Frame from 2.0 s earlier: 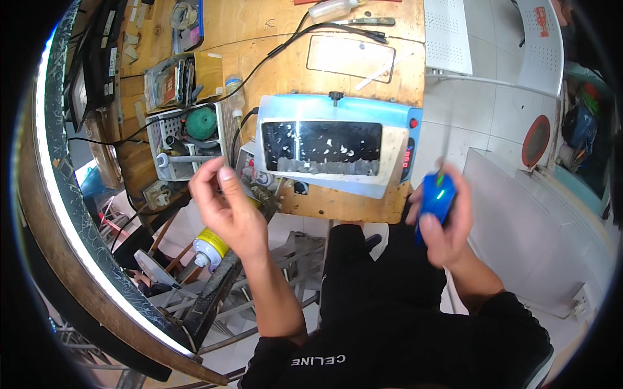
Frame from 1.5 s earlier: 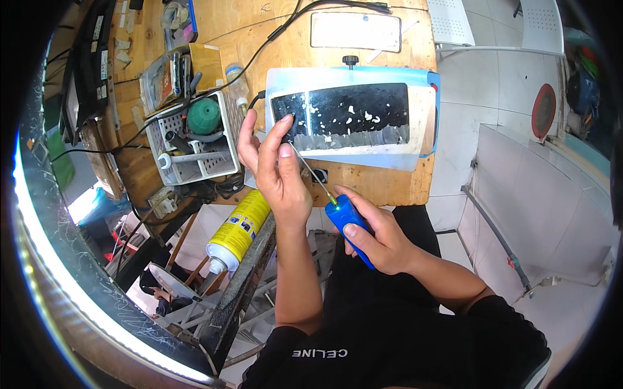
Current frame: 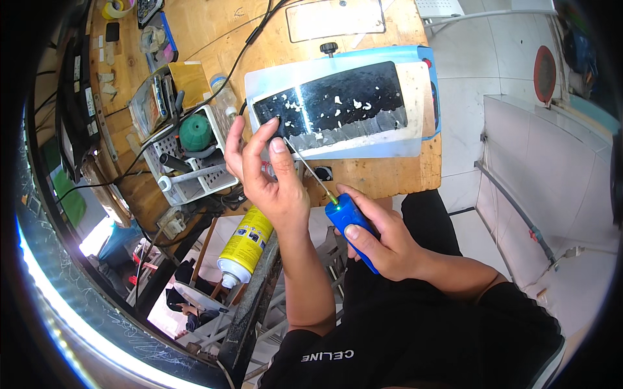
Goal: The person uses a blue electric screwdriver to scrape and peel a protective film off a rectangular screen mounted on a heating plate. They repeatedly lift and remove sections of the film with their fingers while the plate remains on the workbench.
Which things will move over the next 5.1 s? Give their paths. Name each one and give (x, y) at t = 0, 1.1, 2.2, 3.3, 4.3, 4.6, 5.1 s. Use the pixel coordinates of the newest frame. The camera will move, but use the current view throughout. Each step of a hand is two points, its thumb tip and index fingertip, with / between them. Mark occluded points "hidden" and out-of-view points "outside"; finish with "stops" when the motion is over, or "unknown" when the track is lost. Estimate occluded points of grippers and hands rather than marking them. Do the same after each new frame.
blue electric screwdriver: (350, 224) (353, 226) (352, 225) (376, 219) (355, 215) (358, 214) (363, 213)
left hand: (277, 140)/(268, 122) (278, 144)/(272, 126) (274, 151)/(275, 126) (305, 142)/(274, 129) (281, 151)/(270, 123) (278, 142)/(267, 124) (286, 140)/(269, 125)
right hand: (349, 231)/(339, 189) (353, 236)/(347, 192) (353, 236)/(347, 191) (375, 232)/(370, 186) (356, 230)/(350, 183) (357, 230)/(351, 184) (362, 226)/(356, 178)

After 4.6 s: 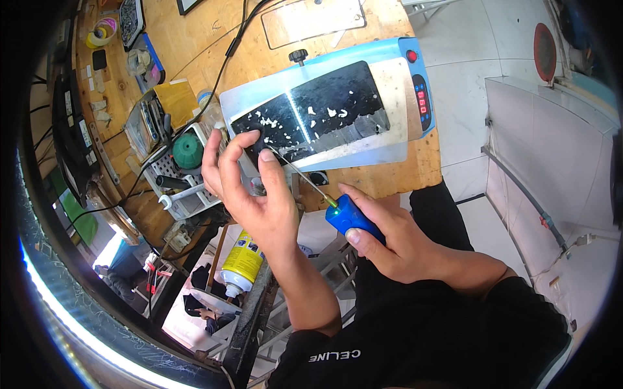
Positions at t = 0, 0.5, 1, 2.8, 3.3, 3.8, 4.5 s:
blue electric screwdriver: (352, 220) (357, 218) (355, 221) (381, 221) (380, 222) (391, 224) (388, 219)
left hand: (265, 154)/(252, 138) (272, 153)/(254, 140) (274, 153)/(249, 138) (284, 154)/(246, 141) (294, 154)/(252, 142) (303, 151)/(288, 146) (318, 130)/(287, 139)
right hand: (352, 237)/(345, 189) (357, 232)/(349, 182) (356, 238)/(349, 187) (382, 241)/(378, 184) (379, 243)/(376, 186) (390, 243)/(387, 187) (386, 240)/(386, 182)

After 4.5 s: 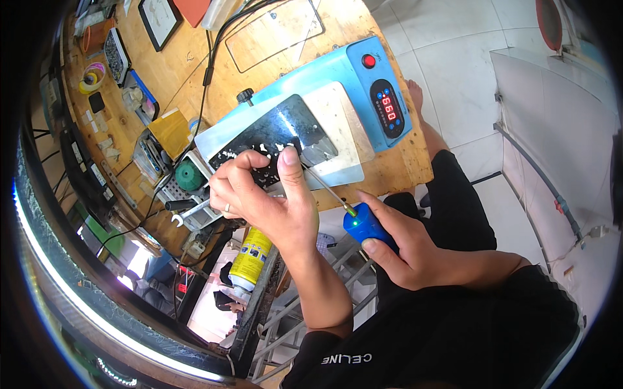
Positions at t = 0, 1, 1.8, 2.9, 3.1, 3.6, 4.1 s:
blue electric screwdriver: (367, 227) (360, 231) (381, 222) (388, 220) (396, 221) (401, 219) (410, 214)
left hand: (289, 150)/(264, 162) (278, 155)/(261, 160) (303, 154)/(263, 160) (294, 165)/(267, 160) (319, 148)/(268, 158) (329, 149)/(270, 162) (333, 149)/(273, 161)
right hand: (366, 246)/(364, 190) (362, 250)/(357, 194) (380, 242)/(374, 190) (388, 238)/(382, 190) (394, 238)/(388, 188) (400, 235)/(391, 183) (411, 232)/(401, 180)

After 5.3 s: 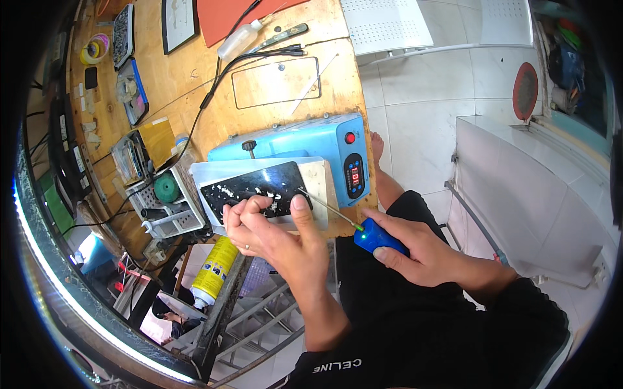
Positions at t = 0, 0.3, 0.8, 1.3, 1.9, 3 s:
blue electric screwdriver: (378, 239) (386, 236) (306, 121) (332, 125) (337, 126) (342, 122)
left hand: (303, 195)/(265, 201) (285, 228)/(268, 222) (268, 240)/(273, 252) (297, 247)/(288, 230) (339, 233)/(295, 196) (338, 190)/(282, 149)
right hand: (377, 256)/(367, 208) (384, 256)/(373, 206) (307, 167)/(296, 81) (312, 172)/(321, 87) (311, 167)/(326, 92) (314, 161)/(331, 83)

